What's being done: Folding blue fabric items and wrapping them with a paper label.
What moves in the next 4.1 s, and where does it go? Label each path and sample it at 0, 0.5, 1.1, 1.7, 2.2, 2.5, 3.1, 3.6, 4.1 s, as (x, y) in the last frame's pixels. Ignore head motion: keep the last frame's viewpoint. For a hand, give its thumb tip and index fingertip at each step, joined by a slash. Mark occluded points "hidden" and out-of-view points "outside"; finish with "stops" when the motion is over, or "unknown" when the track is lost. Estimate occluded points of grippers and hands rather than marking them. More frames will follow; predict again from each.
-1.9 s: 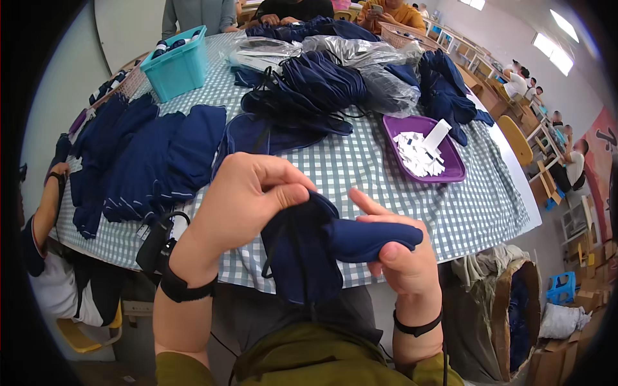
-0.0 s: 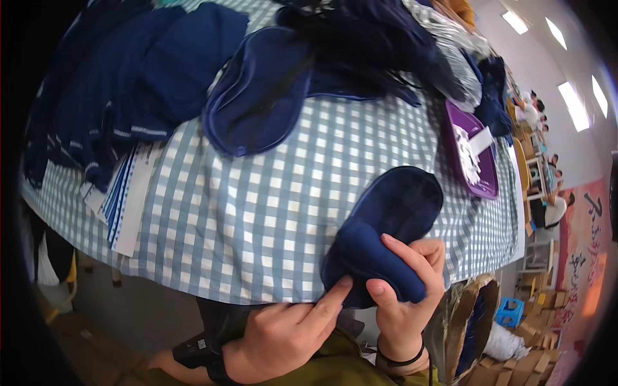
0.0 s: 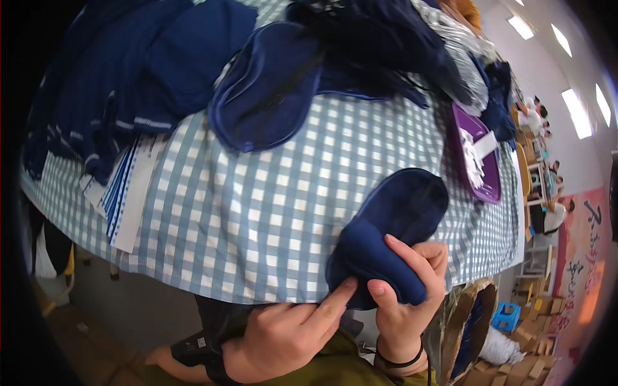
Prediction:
navy eye mask with white logo: (394, 222) (400, 222) (395, 227) (400, 224) (395, 224) (396, 225) (396, 224) (388, 226) (375, 224)
rolled navy socks: (380, 261) (381, 263) (378, 265) (372, 267) (381, 263) (382, 266) (353, 268) (348, 268) (346, 271)
left hand: (330, 309)/(346, 283) (334, 308)/(350, 289) (315, 337)/(316, 337) (317, 317)/(336, 298) (329, 316)/(351, 289) (328, 321)/(351, 288) (352, 320)/(378, 283) (351, 299)/(356, 259) (319, 273)/(354, 250)
right hand: (349, 286)/(386, 239) (365, 288)/(400, 252) (363, 288)/(391, 254) (352, 289)/(381, 254) (366, 286)/(397, 251) (365, 286)/(399, 251) (346, 292)/(373, 254) (337, 303)/(371, 257) (394, 302)/(424, 262)

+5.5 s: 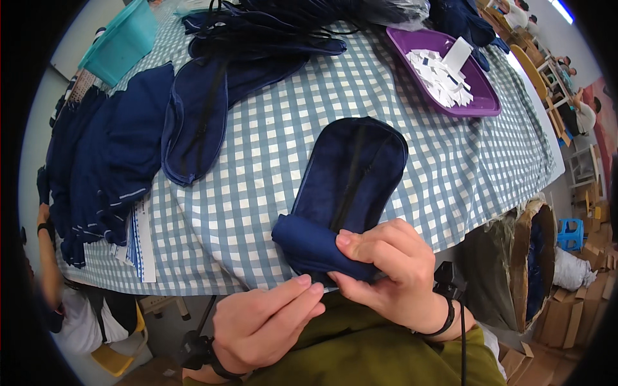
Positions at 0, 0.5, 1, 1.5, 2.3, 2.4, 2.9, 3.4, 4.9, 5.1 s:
rolled navy socks: (323, 248) (348, 247) (340, 246) (326, 248) (327, 244) (328, 243) (341, 263) (332, 254) (325, 270) (321, 268)
left hand: (312, 303)/(309, 290) (325, 289)/(325, 273) (322, 291)/(320, 274) (310, 303)/(292, 282) (295, 309)/(304, 272) (295, 310)/(303, 276) (329, 247)/(322, 240) (350, 232)/(330, 212) (302, 275)/(323, 257) (305, 273)/(321, 259)
right hand: (340, 270)/(344, 249) (355, 268)/(364, 244) (346, 271)/(353, 245) (342, 276)/(342, 244) (341, 270)/(347, 240) (341, 271)/(346, 239) (343, 278)/(345, 241) (341, 284)/(347, 248) (343, 299)/(349, 267) (348, 277)/(340, 240)

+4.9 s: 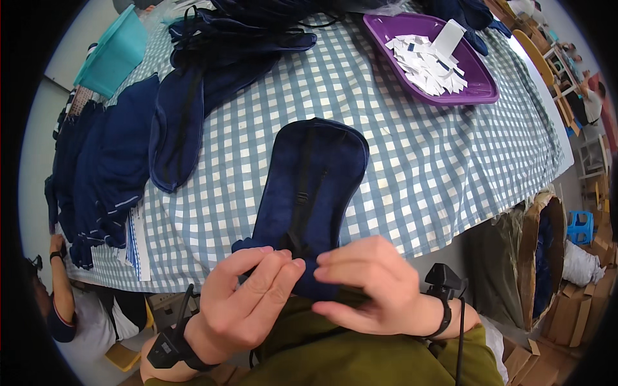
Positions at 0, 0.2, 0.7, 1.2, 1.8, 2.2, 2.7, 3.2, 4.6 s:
navy eye mask with white logo: (305, 198) (307, 194) (315, 194) (314, 190) (314, 191) (311, 196) (314, 187) (312, 181) (302, 239)
rolled navy socks: (295, 271) (289, 270) (295, 266) (308, 255) (303, 249) hidden hidden hidden hidden
left hand: (276, 275)/(291, 258) (278, 273)/(290, 260) (290, 277)/(297, 258) (292, 267)/(298, 241) (299, 274)/(296, 238) (286, 264)/(282, 234) (286, 221)/(294, 201) (275, 238)/(291, 213) (282, 271)/(289, 252)
right hand: (315, 301)/(314, 270) (317, 280)/(302, 243) (317, 275)/(310, 250) (334, 283)/(343, 240) (313, 275)/(319, 254) (311, 262)/(318, 238) (315, 244)/(316, 225) (316, 229)/(323, 213) (308, 299)/(314, 266)

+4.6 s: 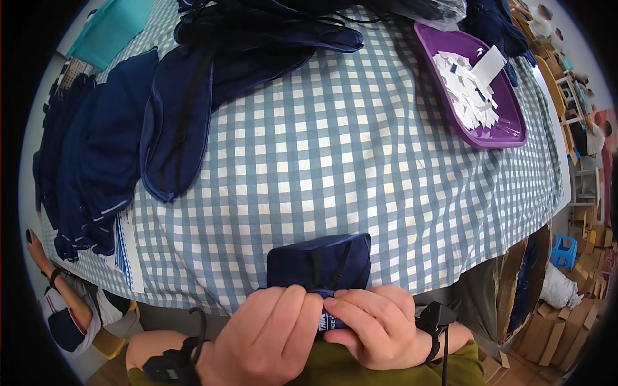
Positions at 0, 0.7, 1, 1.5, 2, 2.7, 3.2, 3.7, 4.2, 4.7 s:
navy eye mask with white logo: (319, 272) (308, 261) (314, 258) (342, 249) (306, 212) (317, 188) (410, 265) (363, 323) (326, 320) (295, 365)
left hand: (297, 307)/(309, 292) (295, 303)/(305, 288) (292, 287)/(304, 271) (289, 271)/(306, 235) (238, 260)/(240, 242) (283, 305)/(281, 290) (254, 325)/(255, 328) (311, 371)/(298, 374) (245, 355)/(231, 335) outside/(251, 345)
right hand: (320, 329)/(330, 301) (341, 255)/(342, 246) (356, 239)/(359, 229) (335, 296)/(312, 274) (340, 242)/(312, 194) (345, 213)/(330, 171) (428, 294)/(391, 199) (403, 309)/(342, 299) (308, 337)/(307, 297) outside/(277, 325)

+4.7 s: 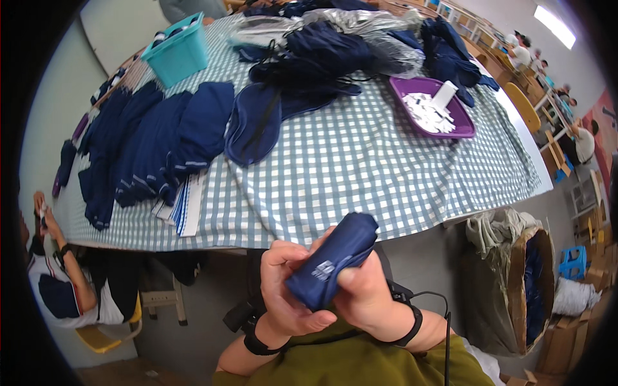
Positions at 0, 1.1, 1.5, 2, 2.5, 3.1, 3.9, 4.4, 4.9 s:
navy eye mask with white logo: (333, 261) (294, 272) (286, 286) (284, 293) (293, 282) (313, 294) (327, 282) (323, 295) (315, 293)
left hand: (338, 320)/(299, 249) (280, 305)/(260, 255) (247, 275)/(270, 255) (257, 289)/(269, 264) (289, 291)/(269, 268) (309, 304)/(293, 280) (193, 241)/(175, 216) (182, 233)/(178, 228) (160, 224)/(161, 224)
right hand: (341, 270)/(318, 240) (276, 290)/(292, 249) (320, 325)/(309, 260) (325, 291)/(306, 277) (289, 306)/(289, 257) (309, 318)/(302, 264) (330, 290)/(315, 268) (322, 305)/(311, 281) (317, 301)/(303, 279)

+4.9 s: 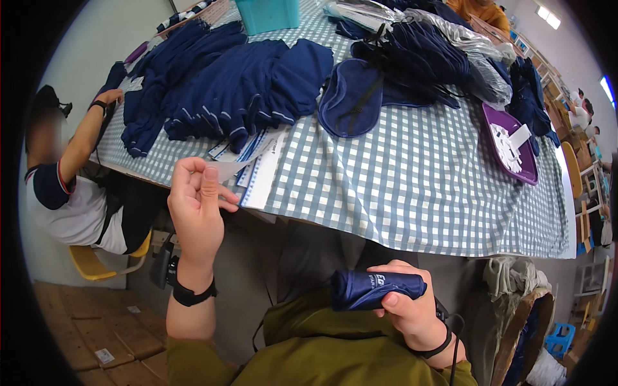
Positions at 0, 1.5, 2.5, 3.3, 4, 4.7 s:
navy eye mask with white logo: (378, 290) (467, 321) (459, 330) (458, 327) (460, 318) (456, 313)
white paper label strip with blue print: (239, 164) (350, 307) (416, 279) (449, 293) (429, 334) (426, 332)
left hand: (222, 169)/(221, 169) (317, 218)/(359, 237) (417, 267)/(419, 260) (430, 293)/(419, 285) (427, 309)/(432, 301) (424, 308)/(425, 302)
right hand: (381, 299)/(366, 272) (459, 335)/(468, 294) (456, 346)/(462, 300) (455, 346)/(461, 295) (452, 332)/(463, 291) (444, 328)/(460, 285)

